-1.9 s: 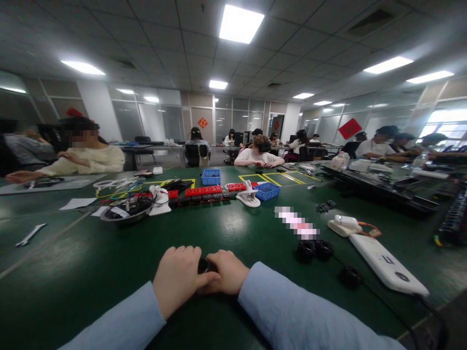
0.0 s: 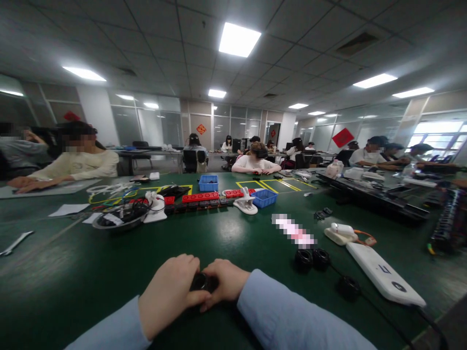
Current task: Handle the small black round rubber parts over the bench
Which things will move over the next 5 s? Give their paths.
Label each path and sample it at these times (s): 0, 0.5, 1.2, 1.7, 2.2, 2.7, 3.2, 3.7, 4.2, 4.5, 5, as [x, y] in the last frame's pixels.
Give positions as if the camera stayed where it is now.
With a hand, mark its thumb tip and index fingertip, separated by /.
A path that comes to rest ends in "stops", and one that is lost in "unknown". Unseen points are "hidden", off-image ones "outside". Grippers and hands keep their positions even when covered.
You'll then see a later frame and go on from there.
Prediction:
black round rubber part: [202, 283] [201, 284] [203, 287] [202, 280] [202, 289] [202, 302] [200, 285] [202, 284] [199, 309] [200, 294] [200, 278]
left hand: [206, 293]/[197, 280] [203, 299]/[212, 271] [197, 297]/[211, 282] [208, 286]/[192, 277] [196, 307]/[215, 279] [192, 321]/[211, 295] [207, 298]/[194, 281] [202, 296]/[207, 272] [185, 317]/[212, 300] [193, 306]/[199, 287] [208, 285]/[197, 270]
right hand: [200, 317]/[206, 291] [200, 319]/[200, 291] [202, 317]/[196, 290] [194, 314]/[205, 288] [199, 320]/[198, 288] [203, 336]/[198, 303] [192, 325]/[202, 291] [193, 316]/[202, 284] [198, 345]/[192, 304] [191, 330]/[196, 289] [193, 308]/[207, 284]

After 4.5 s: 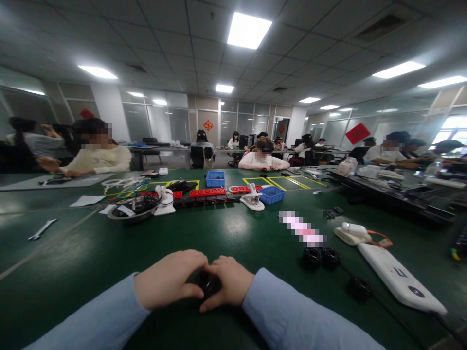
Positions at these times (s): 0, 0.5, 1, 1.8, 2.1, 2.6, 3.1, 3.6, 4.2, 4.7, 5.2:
black round rubber part: [207, 285] [208, 270] [207, 289] [209, 276] [210, 286] [208, 278] [207, 274] [209, 281] [210, 277] [212, 267] [213, 271]
left hand: [200, 295]/[207, 278] [215, 277]/[204, 262] [195, 300]/[221, 281] [215, 288]/[206, 269] [195, 300]/[220, 280] [206, 291]/[204, 274] [213, 288]/[212, 264] [197, 286]/[224, 270] [205, 285]/[211, 271] [219, 278]/[212, 243] [214, 283]/[219, 259]
right hand: [199, 318]/[203, 280] [201, 297]/[213, 276] [202, 321]/[199, 282] [201, 308]/[209, 279] [204, 316]/[201, 280] [200, 312]/[207, 281] [201, 305]/[211, 277] [205, 311]/[199, 273] [202, 308]/[206, 276] [208, 286]/[215, 269] [210, 292]/[207, 264]

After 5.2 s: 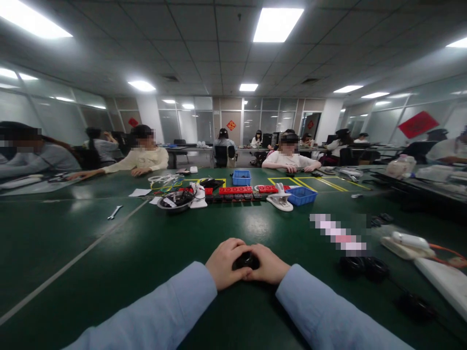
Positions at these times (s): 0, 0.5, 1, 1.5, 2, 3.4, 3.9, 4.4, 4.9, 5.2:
black round rubber part: [247, 262] [246, 258] [245, 258] [247, 265] [247, 261] [252, 264] [251, 270] [250, 267] [249, 264] [250, 270]
left hand: [248, 272]/[252, 251] [249, 271]/[251, 243] [248, 269]/[250, 249] [241, 270]/[253, 254] [253, 273]/[239, 255] [261, 276]/[242, 258] [246, 280]/[261, 264] [253, 280]/[248, 261] [263, 270]/[246, 253] [245, 281]/[262, 265]
right hand: [244, 280]/[239, 255] [245, 277]/[241, 256] [244, 275]/[241, 260] [250, 283]/[241, 265] [245, 282]/[248, 268] [246, 285]/[248, 271] [252, 289]/[243, 269] [250, 290]/[246, 272] [249, 289]/[250, 275] [251, 291]/[243, 270]

